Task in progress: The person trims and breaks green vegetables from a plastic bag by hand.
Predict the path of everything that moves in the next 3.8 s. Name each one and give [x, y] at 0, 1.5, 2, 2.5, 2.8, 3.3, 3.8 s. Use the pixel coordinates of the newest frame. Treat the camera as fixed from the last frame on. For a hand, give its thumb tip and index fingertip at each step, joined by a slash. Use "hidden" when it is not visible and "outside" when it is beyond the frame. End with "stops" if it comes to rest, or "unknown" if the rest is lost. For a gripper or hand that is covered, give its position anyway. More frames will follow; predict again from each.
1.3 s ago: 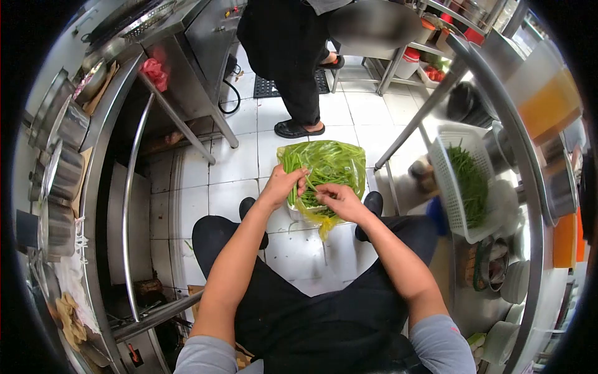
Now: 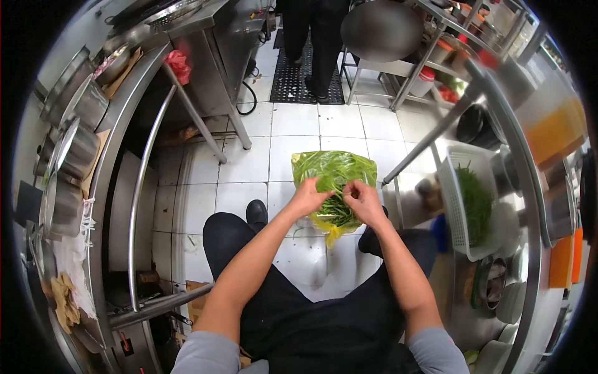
bunch of green beans: [320, 186] [315, 191] [326, 222] [327, 213] [324, 221] [317, 221] [319, 231]
left hand: [329, 190]/[325, 189] [325, 195]/[326, 192] [321, 235]/[327, 230] [318, 221]/[327, 209] [310, 228]/[318, 218] [306, 228]/[309, 224] [307, 237]/[316, 230]
right hand: [346, 195]/[348, 193] [340, 196]/[338, 193] [345, 193]/[343, 188] [352, 222]/[347, 213] [342, 211]/[342, 208] [341, 214]/[342, 212] [341, 188]/[343, 181]

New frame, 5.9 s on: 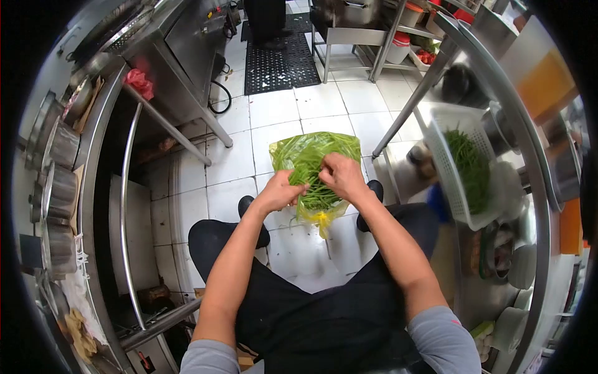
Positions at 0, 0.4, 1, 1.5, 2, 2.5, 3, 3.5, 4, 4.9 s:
bunch of green beans: [294, 181] [274, 165] [268, 163] [305, 183] [281, 179] [271, 167] [272, 163] [302, 175] [298, 178] [275, 165]
left hand: [309, 186]/[305, 186] [284, 157]/[284, 159] [278, 154]/[279, 156] [320, 187]/[316, 185] [295, 168]/[297, 173] [286, 159]/[288, 166] [285, 159]/[287, 163] [317, 182]/[316, 179] [315, 186]/[313, 185] [290, 159]/[292, 163]
right hand: [325, 172]/[327, 169] [312, 189]/[309, 186] [321, 195]/[322, 191] [327, 176]/[328, 175] [321, 186]/[311, 179] [331, 174]/[326, 171] [324, 198]/[323, 195] [324, 173]/[325, 169] [325, 179]/[323, 172] [313, 191]/[311, 194]

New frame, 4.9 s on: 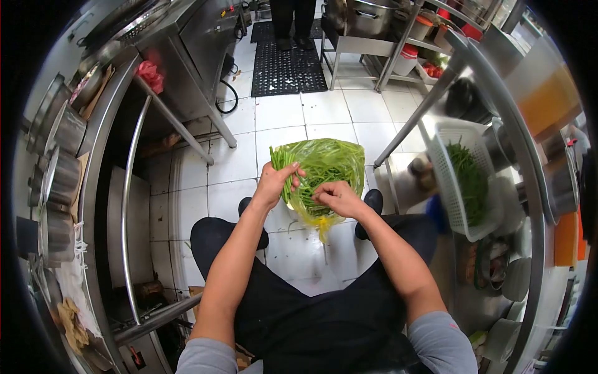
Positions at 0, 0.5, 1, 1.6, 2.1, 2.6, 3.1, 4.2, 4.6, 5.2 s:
bunch of green beans: [282, 168] [277, 163] [291, 174] [302, 177] [289, 169] [277, 165] [286, 168] [274, 162] [272, 161] [270, 158]
left hand: [297, 164]/[298, 167] [287, 157]/[290, 160] [307, 174]/[306, 172] [316, 183]/[310, 185] [304, 167]/[301, 172] [293, 160]/[290, 166] [304, 169]/[301, 170] [290, 159]/[288, 159] [288, 156]/[285, 157] [285, 156]/[283, 156]
right hand: [317, 196]/[314, 199] [321, 208]/[323, 202] [329, 182]/[331, 180] [334, 173]/[336, 172] [331, 176]/[327, 182] [319, 209]/[318, 204] [322, 188]/[327, 183] [311, 195]/[308, 197] [311, 195]/[305, 194] [323, 185]/[322, 188]

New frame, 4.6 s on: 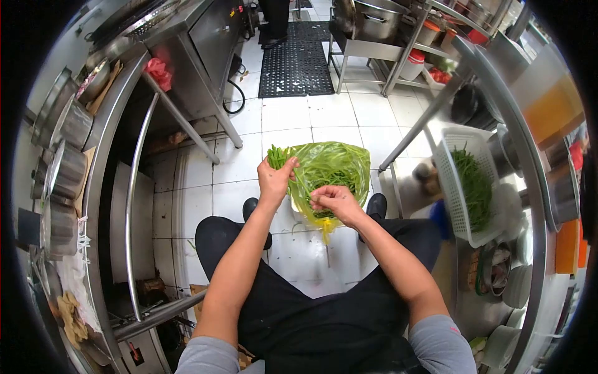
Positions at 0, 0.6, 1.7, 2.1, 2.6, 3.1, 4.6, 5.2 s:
bunch of green beans: [278, 162] [277, 160] [297, 176] [299, 175] [317, 185] [307, 169] [311, 225] [309, 220]
left hand: [295, 158]/[292, 159] [292, 158]/[290, 158] [310, 184]/[304, 180] [317, 180]/[313, 178] [322, 193]/[322, 184] [317, 181]/[314, 173] [297, 237]/[302, 228] [296, 234]/[304, 223]
right hand: [316, 197]/[311, 196] [328, 188]/[328, 191] [323, 207]/[321, 205] [335, 190]/[337, 186] [336, 190]/[337, 188] [336, 180]/[335, 179] [329, 222]/[328, 220] [328, 222]/[331, 219]

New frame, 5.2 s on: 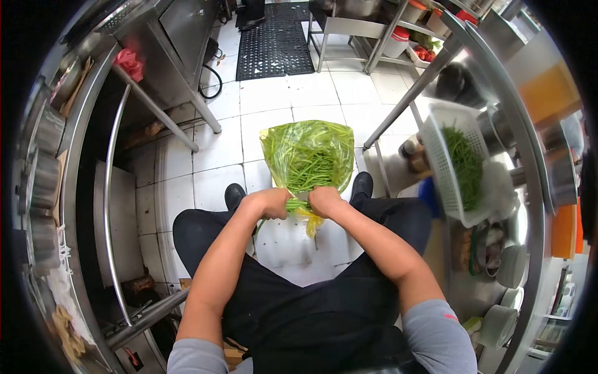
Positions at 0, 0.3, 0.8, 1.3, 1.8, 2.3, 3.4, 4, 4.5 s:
bunch of green beans: [292, 204] [290, 200] [285, 167] [282, 165] [268, 155] [266, 154] [289, 166] [271, 160] [269, 155]
left hand: [279, 219]/[288, 207] [278, 214]/[284, 204] [298, 171]/[296, 171] [299, 163]/[301, 164] [281, 148]/[285, 149] [280, 150]/[277, 156] [297, 173]/[295, 166] [286, 155]/[288, 151] [283, 151]/[286, 150]
right hand: [313, 204]/[315, 201] [316, 201]/[318, 199] [312, 176]/[311, 164] [308, 167]/[305, 167] [315, 164]/[314, 168] [303, 191]/[302, 186] [313, 170]/[316, 167] [309, 166]/[307, 161] [314, 168]/[313, 164]

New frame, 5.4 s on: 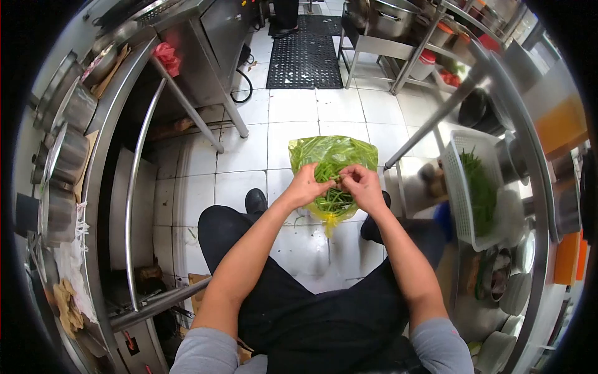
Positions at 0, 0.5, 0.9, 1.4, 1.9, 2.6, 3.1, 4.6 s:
bunch of green beans: [320, 177] [302, 171] [299, 166] [299, 166] [310, 175] [313, 178] [302, 186] [321, 178]
left hand: [334, 182]/[331, 175] [316, 166]/[317, 165] [311, 162]/[313, 163] [312, 160]/[313, 162] [329, 178]/[327, 175] [327, 180]/[327, 176] [316, 180]/[317, 181] [331, 186]/[332, 181]
right hand: [344, 173]/[343, 173] [334, 186]/[330, 181] [334, 189]/[330, 190] [340, 201]/[340, 199] [341, 189]/[343, 187] [336, 177]/[340, 176] [343, 185]/[339, 175] [341, 187]/[344, 183]

